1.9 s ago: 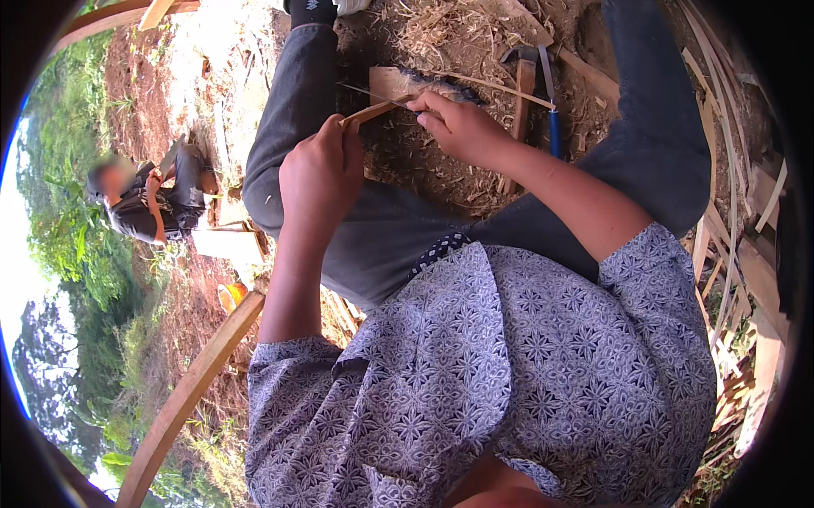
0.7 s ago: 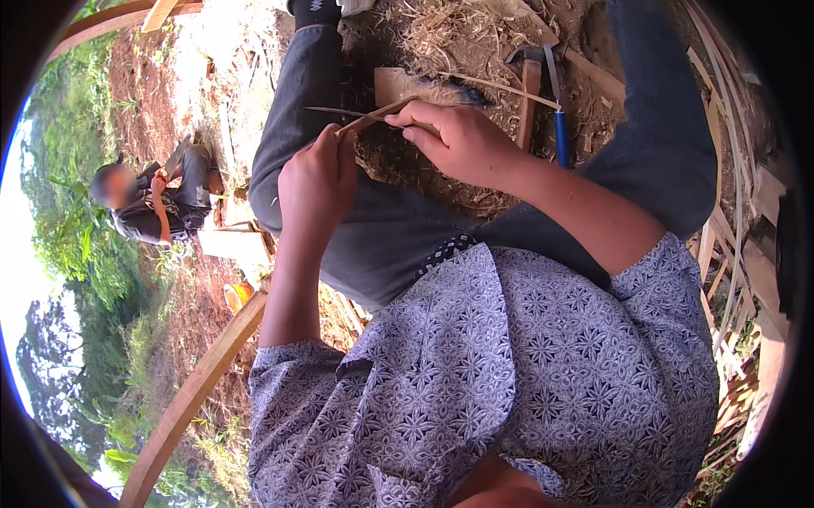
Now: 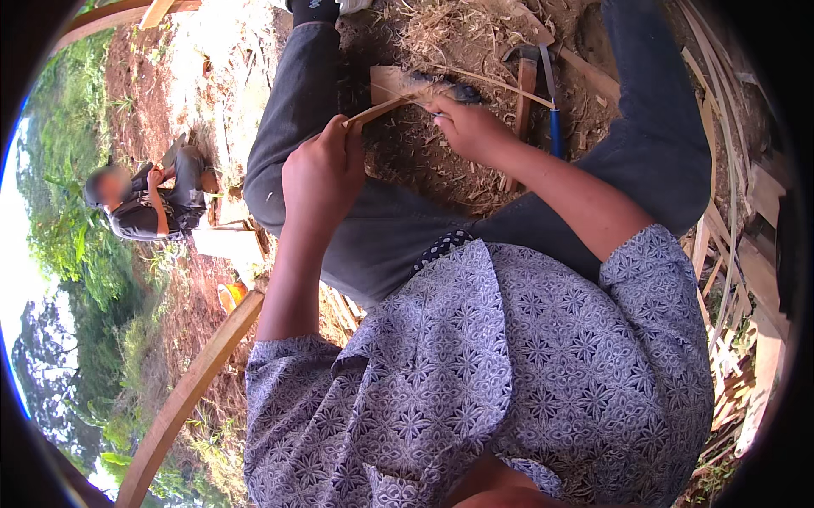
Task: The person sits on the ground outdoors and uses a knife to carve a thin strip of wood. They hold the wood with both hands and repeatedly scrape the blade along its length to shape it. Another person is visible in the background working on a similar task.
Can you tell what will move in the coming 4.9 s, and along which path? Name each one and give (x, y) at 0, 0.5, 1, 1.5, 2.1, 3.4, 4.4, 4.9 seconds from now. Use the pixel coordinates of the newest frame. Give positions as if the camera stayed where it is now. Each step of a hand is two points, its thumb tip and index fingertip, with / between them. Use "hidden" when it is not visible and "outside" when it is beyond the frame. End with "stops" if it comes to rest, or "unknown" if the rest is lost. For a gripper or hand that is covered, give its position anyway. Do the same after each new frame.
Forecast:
thin wooden strip: (371, 113) (377, 103) (397, 80) (384, 78) (390, 73) (385, 77) (379, 75) (367, 101)
carving knife: (426, 108) (375, 85) (447, 91) (419, 75) (443, 86) (428, 86) (392, 76) (397, 106)
left hand: (355, 126)/(347, 133) (367, 110)/(358, 109) (387, 72)/(372, 83) (360, 72)/(348, 73) (370, 61)/(357, 64) (368, 71)/(357, 74) (362, 75)/(350, 78) (349, 106)/(343, 108)
right hand: (439, 118)/(433, 108) (419, 107)/(412, 90) (462, 104)/(460, 94) (438, 95)/(435, 79) (455, 103)/(457, 91) (442, 101)/(439, 86) (423, 109)/(414, 91) (426, 129)/(417, 116)

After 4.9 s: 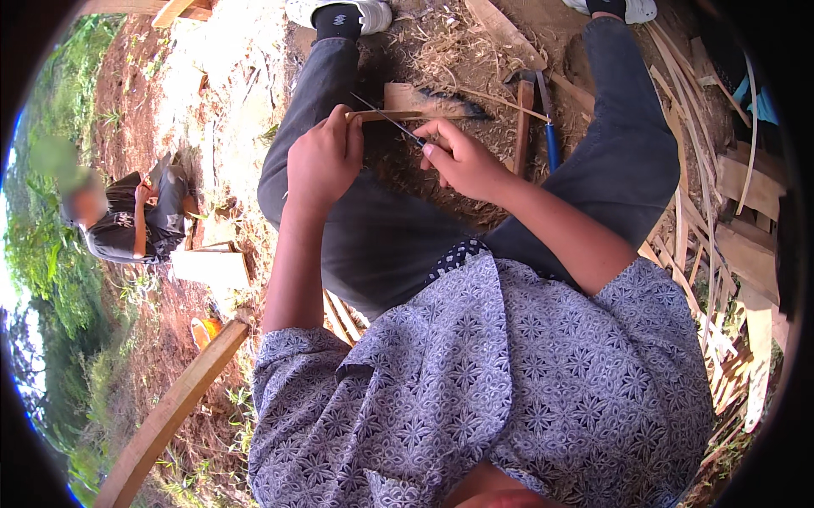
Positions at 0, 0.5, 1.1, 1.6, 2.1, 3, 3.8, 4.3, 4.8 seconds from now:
thin wooden strip: (374, 116) (380, 121) (396, 125) (389, 127) (394, 126) (389, 128) (397, 131) (391, 134) (373, 137)
carving knife: (399, 126) (376, 124) (423, 130) (379, 123) (425, 127) (382, 127) (413, 121) (392, 125) (366, 130)
left hand: (357, 119)/(350, 122) (361, 130)/(356, 139) (386, 132)/(378, 145) (382, 137)/(374, 145) (382, 137)/(374, 144) (375, 143)/(358, 154) (382, 144)/(365, 155) (383, 146)/(363, 156) (365, 147)/(345, 159)
right hand: (426, 148)/(416, 136) (405, 147)/(400, 136) (434, 143)/(432, 132) (415, 139)/(415, 138) (436, 132)/(438, 130) (416, 143)/(414, 137) (432, 137)/(433, 132) (423, 143)/(420, 139) (401, 144)/(396, 134)

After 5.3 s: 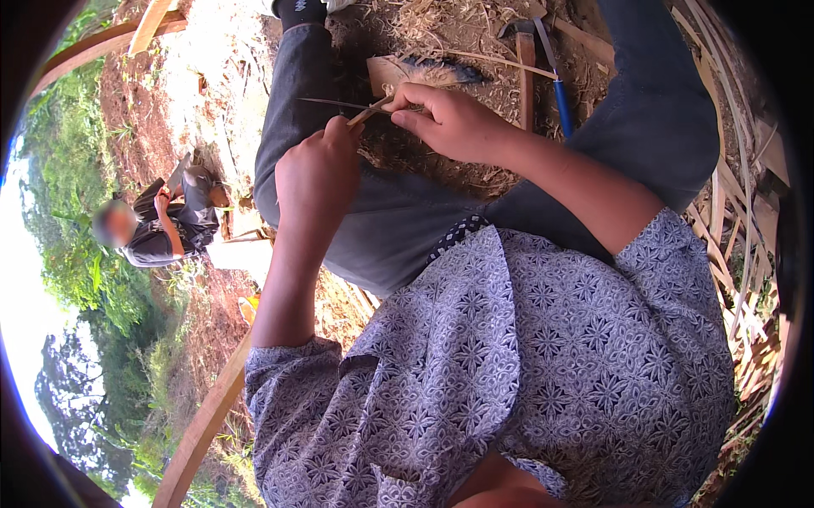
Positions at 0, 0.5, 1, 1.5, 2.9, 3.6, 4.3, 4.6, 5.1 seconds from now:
carving knife: (361, 107) (363, 110) (386, 108) (368, 100) (382, 108) (431, 85) (382, 110) (435, 84) (433, 87)
left hand: (353, 131)/(338, 149) (357, 127)/(340, 147) (361, 132)/(345, 150) (365, 118)/(350, 136) (366, 138)/(357, 146) (371, 143)/(361, 146) (357, 145)/(349, 151) (360, 139)/(352, 144) (361, 130)/(353, 142)
right hand: (395, 119)/(392, 109) (407, 122)/(409, 114) (409, 119)/(410, 111) (413, 111)/(413, 103) (420, 110)/(423, 104) (439, 92)/(444, 88) (413, 115)/(416, 105) (447, 94)/(452, 89) (441, 93)/(448, 89)

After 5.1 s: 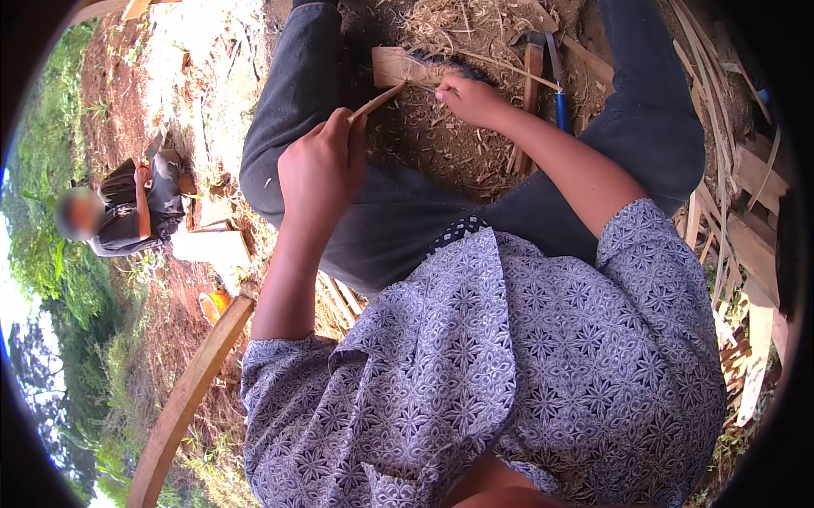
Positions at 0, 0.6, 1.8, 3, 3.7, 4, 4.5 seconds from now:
thin wooden strip: (371, 105) (362, 109) (378, 83) (379, 87) (380, 86) (389, 82) (380, 84)
carving knife: (425, 88) (388, 96) (428, 75) (400, 78) (390, 81) (426, 77) (394, 78)
left hand: (359, 119)/(348, 130) (347, 125)/(340, 135) (357, 97)/(350, 106) (357, 102)/(350, 112) (367, 98)/(358, 109) (378, 94)/(366, 110) (369, 97)/(359, 115)
right hand: (433, 94)/(439, 91) (415, 105)/(419, 103) (436, 83)/(431, 77) (418, 88)/(419, 84) (419, 88)/(422, 89) (437, 88)/(441, 88) (424, 88)/(428, 91)

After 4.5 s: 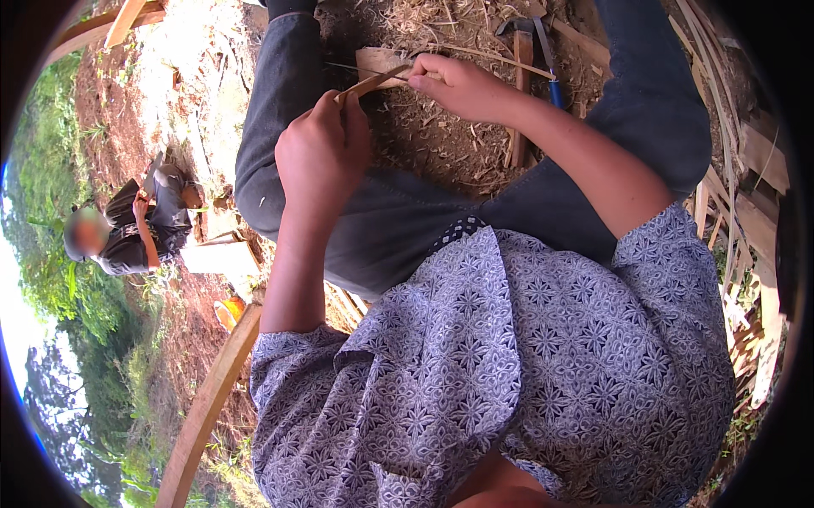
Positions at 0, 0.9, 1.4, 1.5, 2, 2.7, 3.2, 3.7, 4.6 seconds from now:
thin wooden strip: (366, 85) (371, 99) (362, 98) (361, 94) (358, 105) (362, 108) (346, 108) (367, 98) (374, 94)
carving knife: (384, 75) (377, 84) (383, 83) (378, 83) (361, 96) (377, 95) (371, 97) (361, 111) (359, 101)
left hand: (356, 99)/(348, 119) (359, 118)/(351, 133) (346, 116)/(340, 131) (346, 113)/(340, 128) (351, 117)/(345, 134) (350, 128)/(344, 141) (329, 129)/(322, 149) (353, 114)/(330, 147) (364, 104)/(346, 142)
right hand: (416, 83)/(421, 85) (402, 93)/(407, 90) (407, 91)/(412, 90) (402, 94)/(407, 92) (402, 97)/(398, 92) (404, 105)/(402, 100) (400, 105)/(401, 99) (398, 113)/(399, 106) (401, 106)/(403, 101)

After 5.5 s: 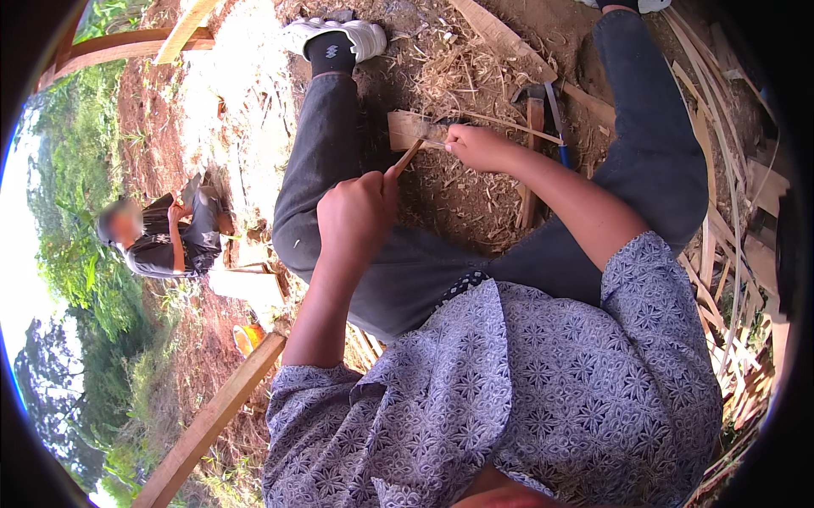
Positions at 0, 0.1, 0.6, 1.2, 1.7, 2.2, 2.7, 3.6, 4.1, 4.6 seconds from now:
carving knife: (434, 142) (403, 156) (426, 145) (396, 166) (439, 146) (407, 160) (406, 160) (425, 150) (414, 151) (439, 142)
right hand: (445, 150)/(449, 149) (432, 161)/(435, 157) (440, 153)/(445, 149) (432, 166)/(435, 161) (446, 154)/(450, 153) (427, 166)/(430, 160) (435, 167)/(438, 163) (442, 159)/(445, 157) (437, 160)/(442, 157) (446, 152)/(452, 152)

